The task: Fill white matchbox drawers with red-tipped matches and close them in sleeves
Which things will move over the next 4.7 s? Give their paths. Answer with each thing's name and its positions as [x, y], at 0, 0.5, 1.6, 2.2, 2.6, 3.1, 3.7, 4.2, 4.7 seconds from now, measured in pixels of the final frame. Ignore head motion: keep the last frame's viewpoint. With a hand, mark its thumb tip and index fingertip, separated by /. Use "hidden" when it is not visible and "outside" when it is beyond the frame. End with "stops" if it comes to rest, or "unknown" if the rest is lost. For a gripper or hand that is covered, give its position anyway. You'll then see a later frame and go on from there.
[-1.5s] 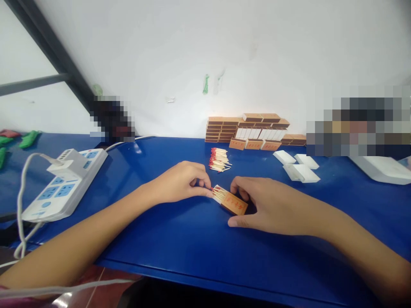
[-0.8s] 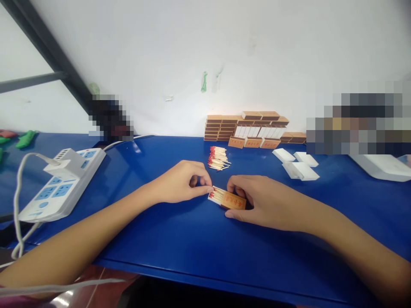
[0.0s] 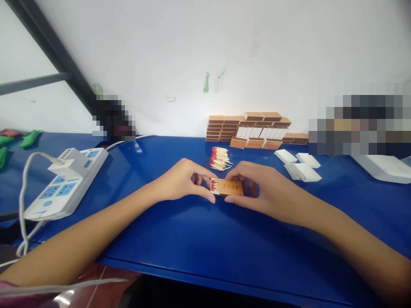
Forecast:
brown matchbox sleeve: [231, 187] [223, 203] [337, 120] hidden hidden hidden hidden hidden hidden
white drawer full of matches: [215, 186] [212, 204] hidden hidden hidden hidden hidden hidden hidden
black smartphone: hidden hidden [352, 113] [371, 116] [366, 129] [370, 125] [376, 122] [375, 123] [366, 116]
left hand: [219, 204]/[222, 185] [222, 226]/[227, 182] [210, 178]/[206, 179] [211, 183]/[208, 181] [212, 185]/[208, 181] [213, 186]/[208, 183] stops
right hand: [228, 200]/[229, 187] [216, 222]/[211, 204] [319, 129]/[334, 128] [331, 125]/[340, 129] [351, 137]/[351, 145] [363, 132]/[360, 142] [376, 131]/[364, 144] [374, 126]/[372, 138] [323, 133]/[332, 138]

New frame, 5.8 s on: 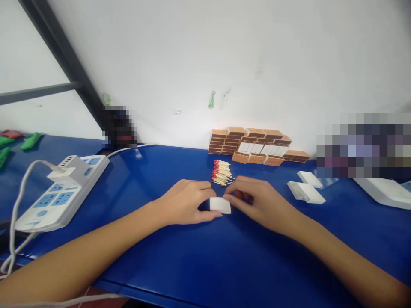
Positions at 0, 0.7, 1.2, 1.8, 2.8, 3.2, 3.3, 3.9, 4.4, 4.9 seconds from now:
small bunch of red-tipped matches: hidden [219, 181] [219, 184] [229, 191] [221, 205] stops
right hand: [226, 197]/[227, 201] [220, 184]/[223, 186] [221, 184]/[225, 188] [231, 192]/[235, 197] [227, 201]/[230, 206] [225, 202]/[225, 204] [226, 202]/[226, 204] [224, 199]/[226, 202] [220, 181]/[223, 183] [228, 185]/[231, 189]

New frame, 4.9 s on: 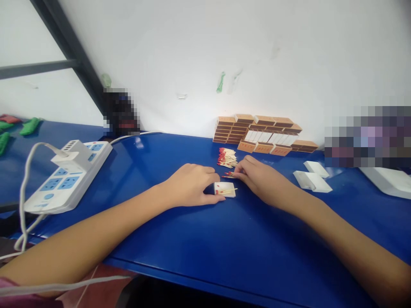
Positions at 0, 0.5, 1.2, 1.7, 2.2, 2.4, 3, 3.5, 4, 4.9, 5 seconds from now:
small bunch of red-tipped matches: [229, 175] [223, 192] [225, 190] [226, 192] [227, 194] [227, 195] [226, 195] [227, 196] [227, 196] hidden hidden
left hand: [223, 198]/[215, 187] [225, 198]/[213, 189] [224, 199]/[215, 188] [225, 201]/[216, 188] [227, 201]/[215, 191] [228, 203]/[217, 190] [228, 205]/[215, 192] [228, 206]/[217, 193] [225, 203]/[216, 191] [225, 200]/[215, 188] [225, 200]/[214, 188]
right hand: [235, 173]/[238, 176] [227, 191]/[229, 192] [232, 186]/[232, 188] [234, 185]/[238, 189] [225, 191]/[227, 196] [229, 189]/[230, 192] [229, 191]/[232, 197] [234, 185]/[234, 189] [238, 183]/[241, 188] [229, 187]/[231, 191] [229, 187]/[232, 190]

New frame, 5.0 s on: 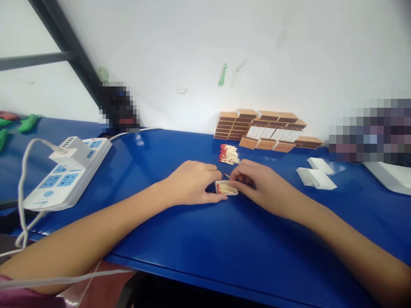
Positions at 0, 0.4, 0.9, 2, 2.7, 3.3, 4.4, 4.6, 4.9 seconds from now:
small bunch of red-tipped matches: hidden hidden hidden hidden [228, 162] [231, 166] [239, 174] stops
right hand: [231, 183]/[234, 186] [235, 177]/[238, 180] [239, 178]/[243, 183] [235, 174]/[236, 178] [230, 163]/[230, 162] [230, 168]/[235, 167] [257, 173]/[264, 178] [249, 171]/[255, 176] [241, 177]/[245, 179]

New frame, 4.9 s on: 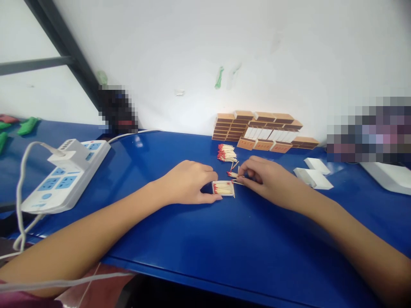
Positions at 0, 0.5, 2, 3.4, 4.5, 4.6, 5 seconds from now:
small bunch of red-tipped matches: [233, 175] [233, 176] [224, 190] stops
red-tipped match: [252, 166] [252, 166] [252, 166] [252, 166] [252, 177] [252, 177] [232, 181]
right hand: [237, 178]/[242, 179] [233, 176]/[242, 180] [228, 188]/[228, 190] [241, 183]/[246, 190] [252, 176]/[264, 184] [251, 178]/[261, 185] [238, 181]/[241, 186]

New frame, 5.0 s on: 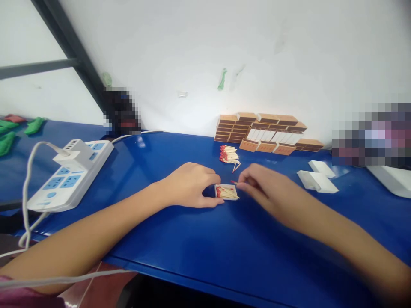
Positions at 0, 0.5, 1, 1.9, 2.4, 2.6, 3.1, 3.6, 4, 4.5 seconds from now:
right hand: [240, 183]/[243, 188] [237, 194]/[242, 200] [234, 188]/[235, 189] [237, 188]/[231, 190] [228, 204]/[230, 202] [226, 201]/[226, 197] [227, 199]/[222, 200] [228, 198]/[223, 200] [229, 198]/[224, 202] [237, 187]/[234, 186]

